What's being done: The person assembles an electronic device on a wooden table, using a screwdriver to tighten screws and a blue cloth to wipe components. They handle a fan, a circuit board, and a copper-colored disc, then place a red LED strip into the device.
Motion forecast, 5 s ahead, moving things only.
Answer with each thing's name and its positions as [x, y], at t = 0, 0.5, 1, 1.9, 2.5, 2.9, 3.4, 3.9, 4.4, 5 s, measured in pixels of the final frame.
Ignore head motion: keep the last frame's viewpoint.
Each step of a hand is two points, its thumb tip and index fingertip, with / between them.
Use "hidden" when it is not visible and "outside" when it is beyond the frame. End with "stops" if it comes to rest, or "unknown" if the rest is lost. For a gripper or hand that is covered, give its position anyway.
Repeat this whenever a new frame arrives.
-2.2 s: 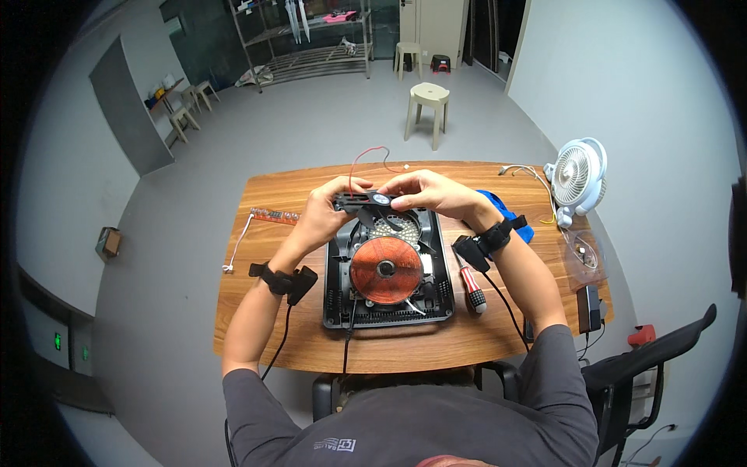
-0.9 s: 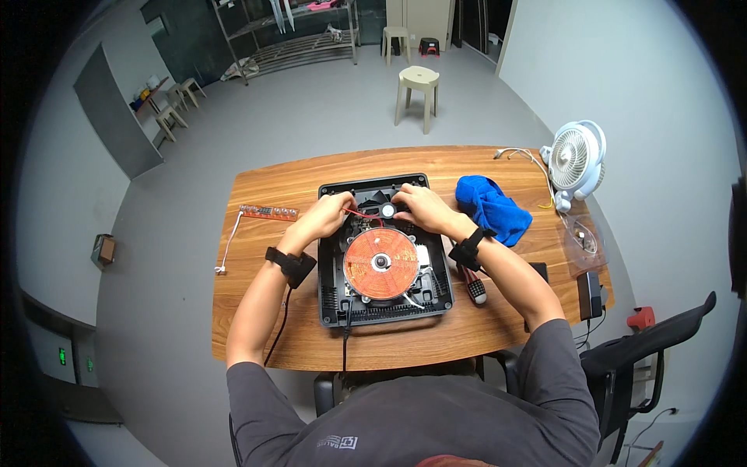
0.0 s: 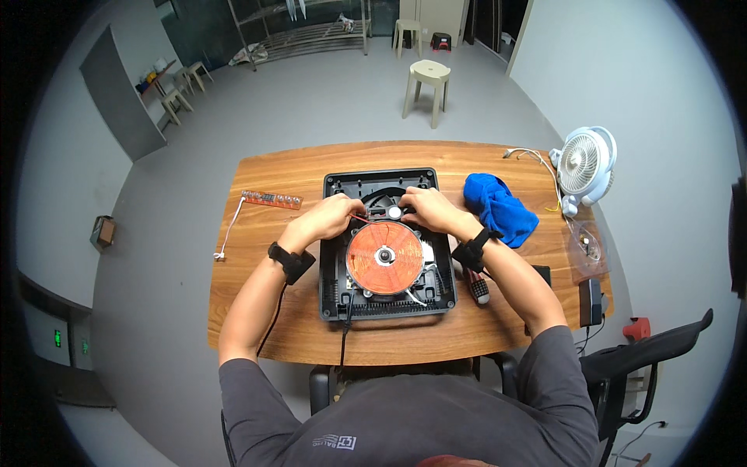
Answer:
left hand: [350, 213]/[361, 211] [351, 214]/[362, 209] [334, 222]/[359, 216] [333, 223]/[356, 218] [325, 228]/[339, 222] [326, 245]/[338, 230] [329, 252]/[336, 236] [332, 252]/[337, 236] [328, 243]/[331, 232] [329, 243]/[330, 227]

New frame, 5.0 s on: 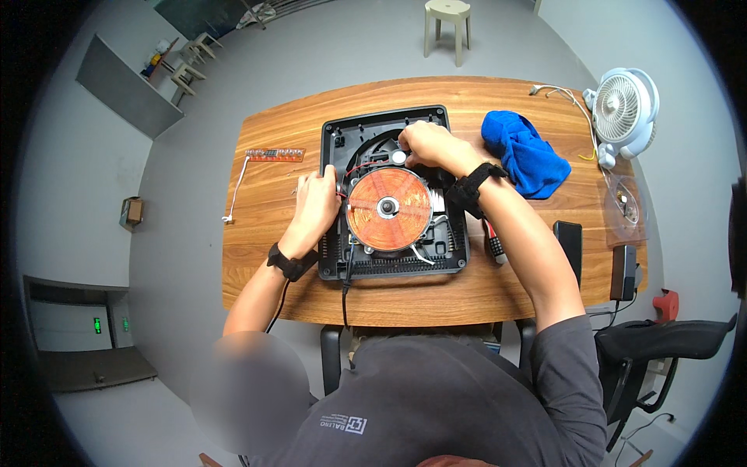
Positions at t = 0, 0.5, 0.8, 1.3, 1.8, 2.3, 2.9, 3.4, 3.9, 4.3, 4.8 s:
left hand: [333, 194]/[332, 178] [336, 221]/[337, 192] [337, 239]/[342, 218] [340, 234]/[337, 225] [338, 226]/[330, 224] [340, 226]/[335, 222] [349, 227]/[346, 221] [349, 227]/[343, 222] [339, 205]/[338, 191] [369, 166]/[371, 151] [370, 166]/[372, 154]
right hand: [412, 164]/[409, 151] [412, 164]/[408, 149] [414, 166]/[409, 148] [416, 163]/[412, 148] [417, 163]/[416, 147] [417, 162]/[416, 148] [417, 163]/[417, 148] [415, 164]/[413, 147] [414, 167]/[410, 150] [411, 164]/[407, 150] [440, 149]/[434, 139]

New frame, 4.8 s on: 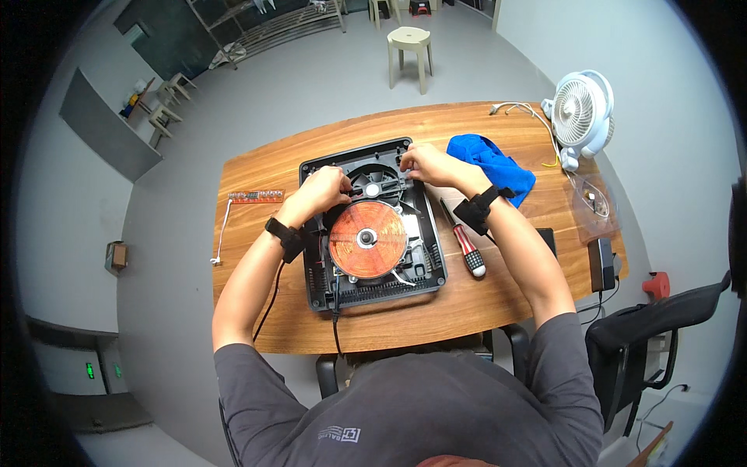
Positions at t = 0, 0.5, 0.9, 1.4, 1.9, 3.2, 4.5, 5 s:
red-handled screwdriver: [463, 241] [463, 241] [463, 241] [463, 241] [463, 241] [461, 242] [380, 213] [390, 215]
left hand: [346, 201]/[346, 189] [346, 202]/[345, 190] [346, 202]/[346, 190] [349, 200]/[348, 189] [308, 189]/[308, 179] [281, 228]/[280, 225] [334, 201]/[335, 196] [343, 207]/[345, 201]
right hand: [409, 177]/[402, 169] [407, 190]/[404, 178] [407, 189]/[404, 179] [410, 188]/[409, 180] [415, 185]/[412, 175] [454, 215]/[468, 205] [397, 214]/[385, 194] [401, 217]/[388, 197]

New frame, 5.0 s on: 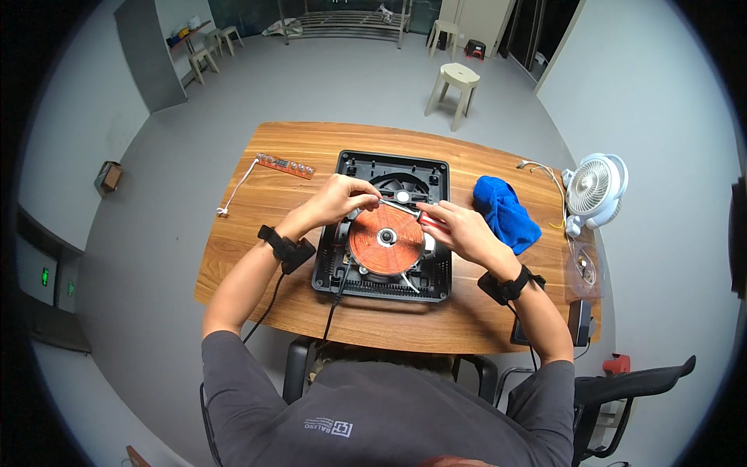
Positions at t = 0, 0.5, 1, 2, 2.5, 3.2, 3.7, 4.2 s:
red-handled screwdriver: [430, 219] [428, 221] [439, 196] [470, 174] [453, 174] stops
small screw: [379, 200] [380, 202] [384, 187] [436, 202] [431, 201] hidden hidden hidden
left hand: [376, 202]/[378, 198] [377, 204]/[378, 199] [382, 188]/[383, 188] [397, 205]/[405, 189] [401, 206]/[403, 195] [396, 203]/[403, 194] stops
right hand: [427, 228]/[421, 207] [429, 233]/[425, 208] [449, 208]/[455, 190] [468, 163]/[483, 149] [449, 168]/[461, 152] [442, 170]/[453, 151] [438, 153]/[454, 156] [445, 149]/[463, 147]

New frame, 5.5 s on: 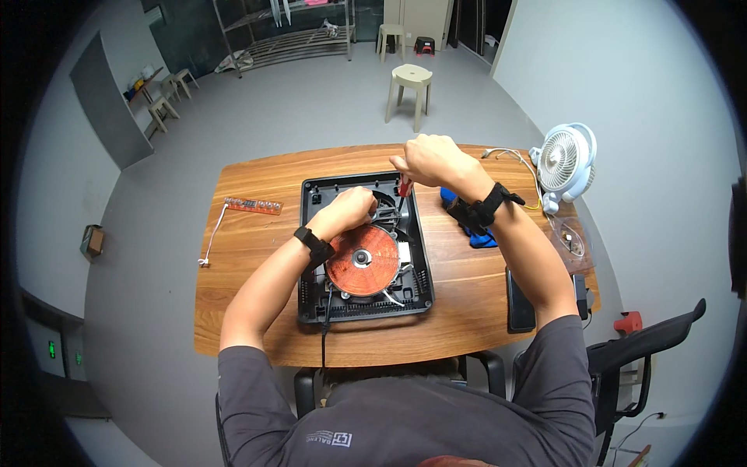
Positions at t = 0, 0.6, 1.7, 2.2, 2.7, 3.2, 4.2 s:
right hand: [401, 161]/[418, 162] [396, 159]/[408, 151] [395, 165]/[403, 157] stops

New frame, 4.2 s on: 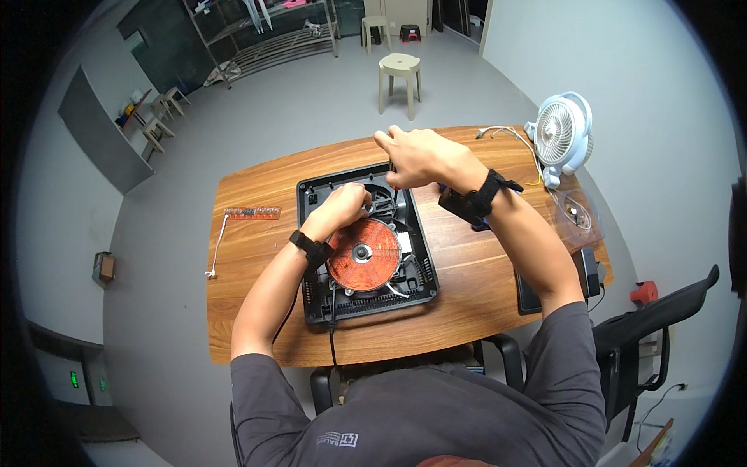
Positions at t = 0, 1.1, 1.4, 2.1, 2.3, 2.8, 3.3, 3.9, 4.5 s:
red-handled screwdriver: [396, 177] [395, 179] [394, 181] [392, 182] [392, 185] [392, 186] [392, 180] [356, 168] hidden
left hand: [362, 214]/[365, 204] [362, 215]/[366, 204] [361, 216]/[366, 205] [282, 216]/[282, 208] [272, 237]/[268, 233] [276, 246]/[273, 243] [282, 238]/[281, 233] [320, 220]/[318, 214] [319, 215]/[317, 206]
right hand: [388, 166]/[391, 150] [385, 164]/[392, 155] [389, 169]/[390, 161] [385, 166]/[389, 158] [384, 166]/[386, 157] [386, 164]/[384, 158] [383, 172]/[390, 162] [361, 155]/[369, 144] unknown

